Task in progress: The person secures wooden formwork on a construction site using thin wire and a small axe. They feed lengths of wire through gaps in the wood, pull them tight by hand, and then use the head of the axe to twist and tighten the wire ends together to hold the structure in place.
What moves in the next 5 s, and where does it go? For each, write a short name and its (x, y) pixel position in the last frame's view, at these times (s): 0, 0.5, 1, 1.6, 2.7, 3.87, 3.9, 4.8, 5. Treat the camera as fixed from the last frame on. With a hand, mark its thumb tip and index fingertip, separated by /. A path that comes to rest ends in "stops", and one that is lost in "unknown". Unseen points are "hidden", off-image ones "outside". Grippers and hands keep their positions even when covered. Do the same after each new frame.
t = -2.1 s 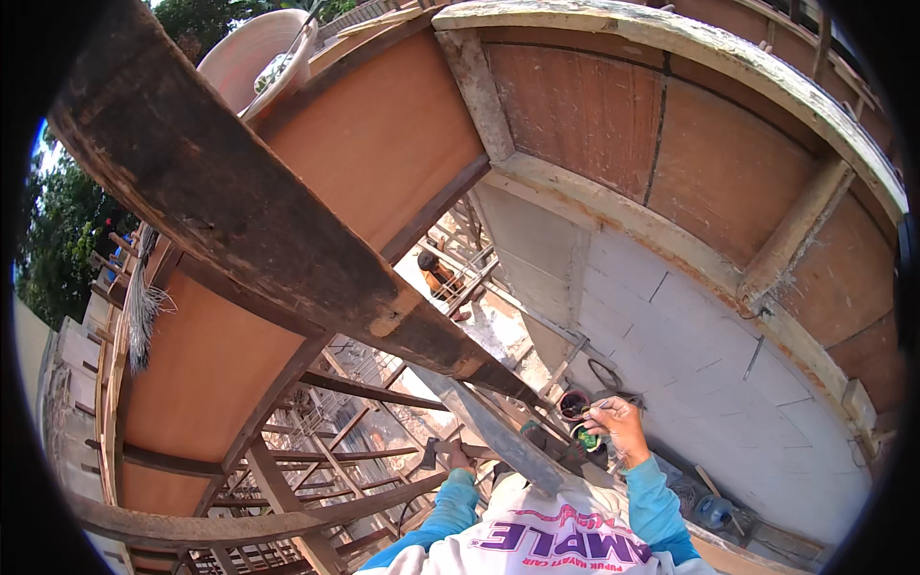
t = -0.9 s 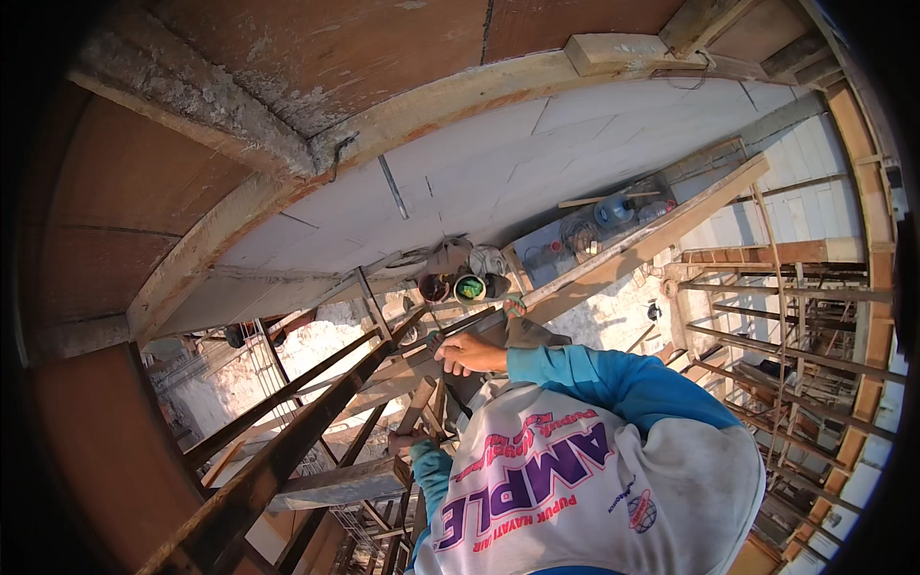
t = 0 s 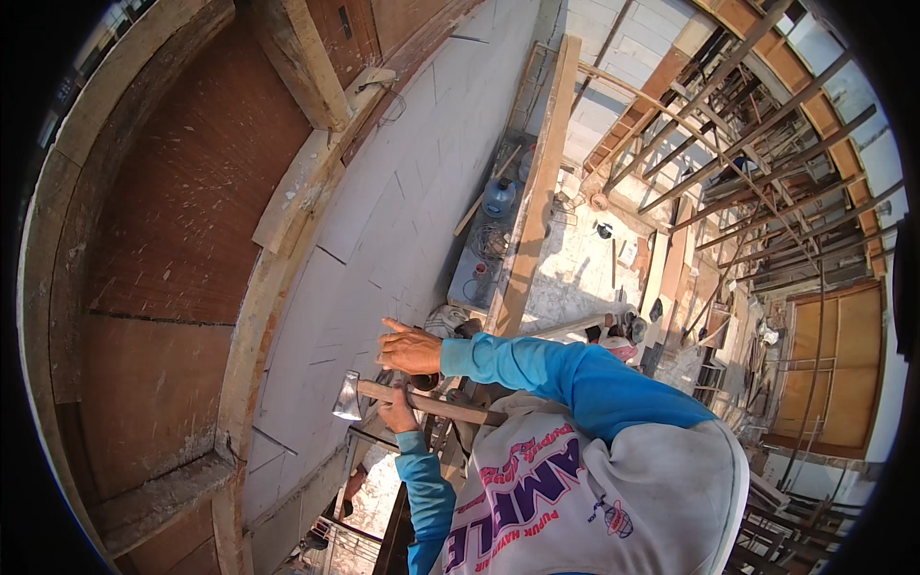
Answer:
small axe with wooden handle: (407, 400) (413, 374) (416, 361) (423, 356) (448, 346) (463, 353) (464, 352) (444, 341) (435, 339)
length of thin dark wire: (435, 396) (460, 362) (467, 363) (466, 353) (480, 375) (485, 343) (486, 342) (482, 331) (475, 328)
left hand: (399, 383)/(399, 385) (423, 361)/(418, 366) (434, 355)/(428, 361) (443, 352)/(437, 356) (474, 353)/(467, 355) (486, 353)/(486, 354) (487, 353)/(487, 353) (478, 343)/(477, 331) (467, 341)/(466, 326)
right hand: (391, 369)/(387, 362) (463, 354)/(459, 360) (484, 355)/(474, 361) (493, 354)/(481, 355) (500, 389)/(501, 392) (491, 321)/(484, 327) (491, 321)/(486, 326) (486, 329)/(496, 322) (487, 325)/(492, 320)

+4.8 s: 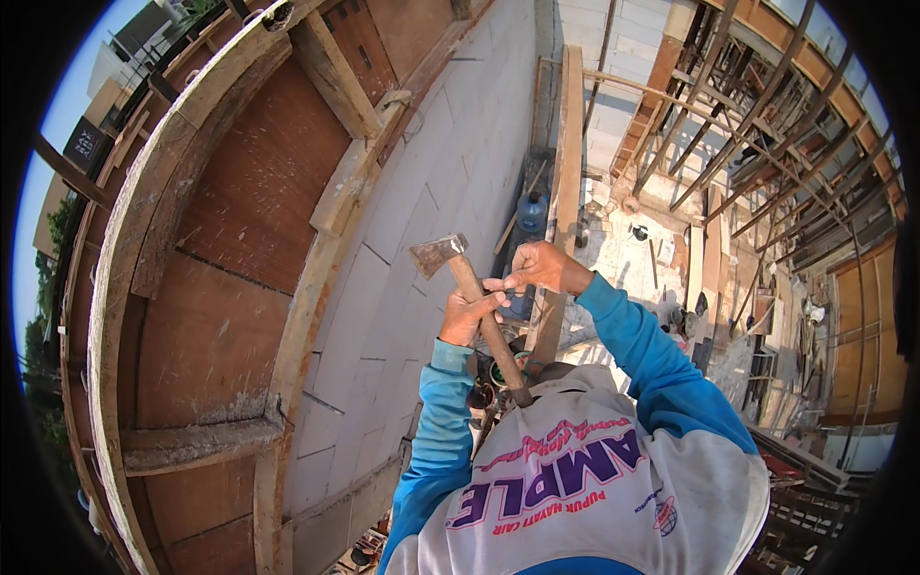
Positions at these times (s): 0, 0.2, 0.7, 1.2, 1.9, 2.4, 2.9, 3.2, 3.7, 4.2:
small axe with wooden handle: (473, 295) (466, 296) (458, 302) (477, 306) (470, 315) (502, 311) (510, 321) (512, 319) (509, 258) (510, 209)
length of thin dark wire: (506, 283) (500, 283) (488, 282) (509, 303) (511, 306) (525, 323) (535, 327) (541, 321) (544, 266) (537, 212)
left hand: (503, 292)/(502, 285) (494, 293)/(492, 284) (481, 287)/(481, 284) (501, 298)/(496, 297) (504, 311)/(498, 306) (526, 325)/(514, 317) (533, 333)/(525, 332) (540, 322)/(530, 329) (536, 253)/(526, 267) (532, 202)/(527, 213)
right hand: (509, 280)/(518, 276) (509, 277)/(515, 276) (500, 280)/(500, 279) (512, 306)/(511, 305) (515, 315)/(514, 307) (521, 335)/(521, 326) (536, 340)/(539, 332) (540, 331)/(543, 333) (542, 268)/(532, 270) (552, 210)/(544, 217)

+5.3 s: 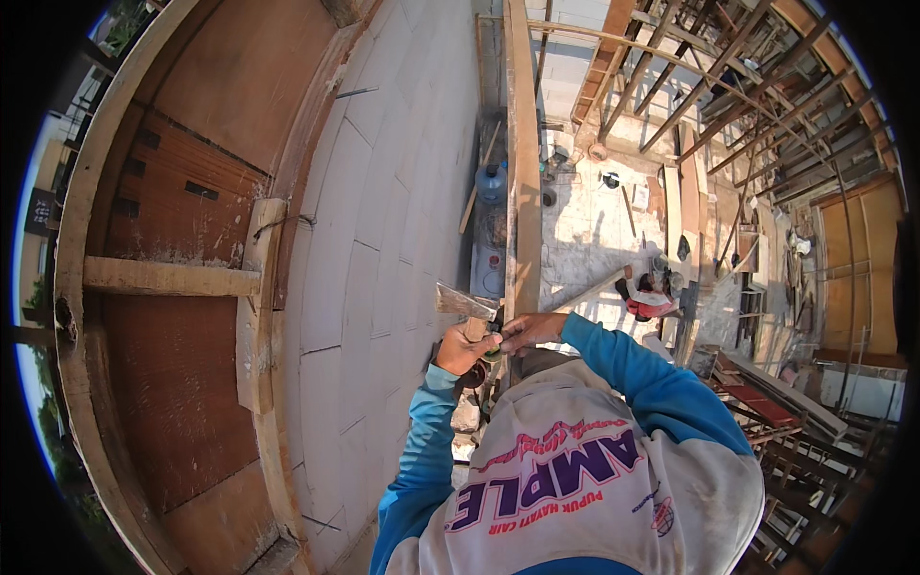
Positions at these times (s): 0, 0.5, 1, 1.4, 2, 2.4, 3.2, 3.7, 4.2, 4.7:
small axe with wooden handle: (473, 326) (470, 298) (490, 260) (498, 219) (489, 160) (496, 81) outside outside hidden hidden
length of thin dark wire: (500, 332) (502, 296) (516, 273) (526, 234) (573, 105) (597, 85) (573, 53) (515, 125) (502, 139) (510, 113)
left hand: (502, 337)/(494, 340) (494, 290)/(491, 299) (512, 263)/(508, 271) (523, 217)/(517, 227) (511, 152)/(503, 158) (520, 85)/(509, 87) outside unknown
right hand: (503, 345)/(506, 350) (509, 308)/(515, 300) (519, 284)/(527, 281) (526, 247)/(533, 247) (578, 109)/(582, 107) (594, 85)/(596, 85) (572, 52)/(573, 52) (520, 126)/(519, 123) (506, 141)/(510, 139) (514, 114)/(516, 114)

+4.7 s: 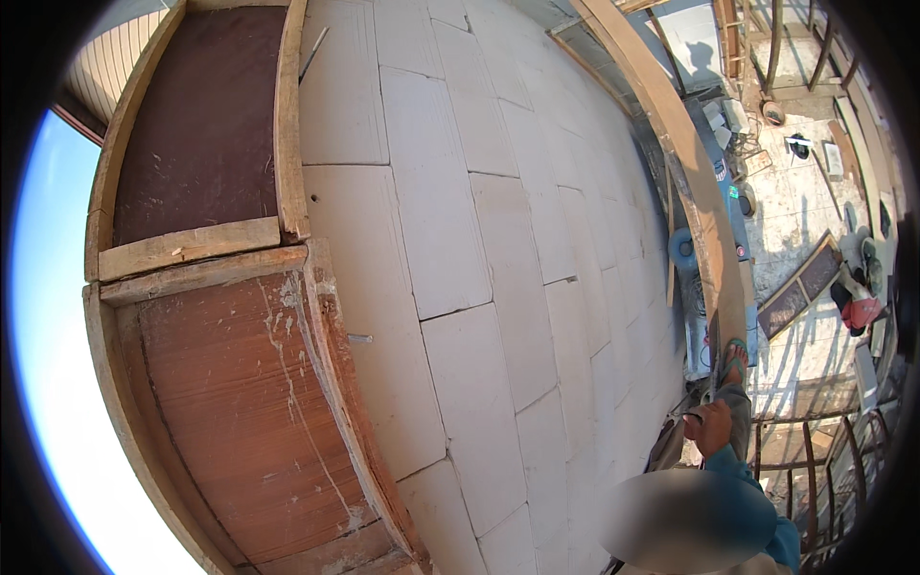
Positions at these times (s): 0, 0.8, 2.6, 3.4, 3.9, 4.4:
small axe with wooden handle: hidden outside outside (174, 484) (149, 398) (156, 417)
length of thin dark wire: (687, 414) (615, 478) (605, 157) (472, 205) (521, 143) (439, 105)
left hand: outside/(206, 571) outside outside (141, 476)/(155, 476) (109, 390)/(131, 398) (110, 390)/(128, 408)
right hand: (691, 419)/(696, 413) (618, 489)/(629, 475) (619, 159)/(635, 157) (475, 200)/(489, 189) (519, 143)/(533, 139) (438, 102)/(454, 99)

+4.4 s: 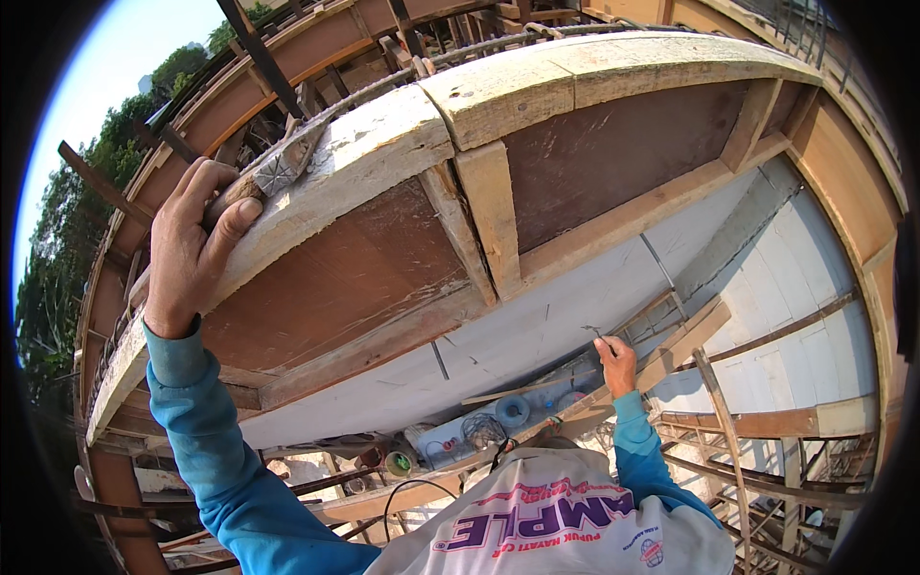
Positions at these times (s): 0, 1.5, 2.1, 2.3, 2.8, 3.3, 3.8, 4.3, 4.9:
small axe with wooden handle: (244, 196) (214, 188) stops
length of thin dark wire: (598, 335) (671, 406) (537, 403) (469, 398) (488, 418) (509, 419) (508, 417) (511, 431) (506, 423)
left hand: (259, 199)/(238, 188) (472, 405)/(478, 408) (446, 417)/(456, 423) (467, 434)/(473, 443) (486, 428)/(492, 431) (491, 427)/(498, 431) (494, 418)/(501, 419) (496, 436)/(504, 437) (506, 423)/(506, 428)
right hand: (600, 341)/(602, 342) (678, 404)/(663, 402) (537, 413)/(537, 410) (477, 402)/(472, 402) (492, 409)/(492, 415) (529, 410)/(523, 407) (526, 416)/(530, 410) (526, 430)/(528, 433) (518, 425)/(519, 418)

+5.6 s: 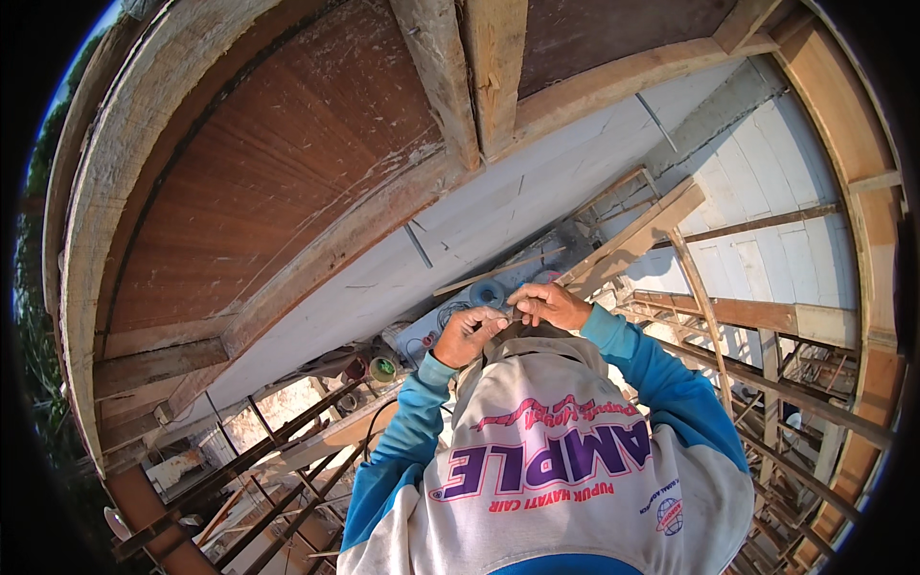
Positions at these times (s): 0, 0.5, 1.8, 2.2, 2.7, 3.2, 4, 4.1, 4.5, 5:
length of thin dark wire: (509, 310) (513, 315) (509, 297) (513, 266) (528, 281) (543, 245) (527, 212) (525, 210) (520, 202) (524, 187)
left hand: (504, 324)/(506, 325) (510, 324)/(510, 323) (506, 309)/(505, 304) (515, 275)/(514, 277) (515, 225)/(524, 233) (514, 172)/(523, 178) (503, 139)/(507, 120) (501, 141)/(505, 122) (487, 130)/(503, 120) (524, 185)/(537, 180)
right hand: (523, 312)/(516, 311) (522, 318)/(524, 322) (516, 293)/(518, 303) (528, 266)/(518, 265) (536, 302)/(527, 313) (569, 295)/(568, 291) (549, 263)/(547, 260) (549, 264)/(547, 261) (547, 259)/(545, 257) (545, 221)/(543, 222)

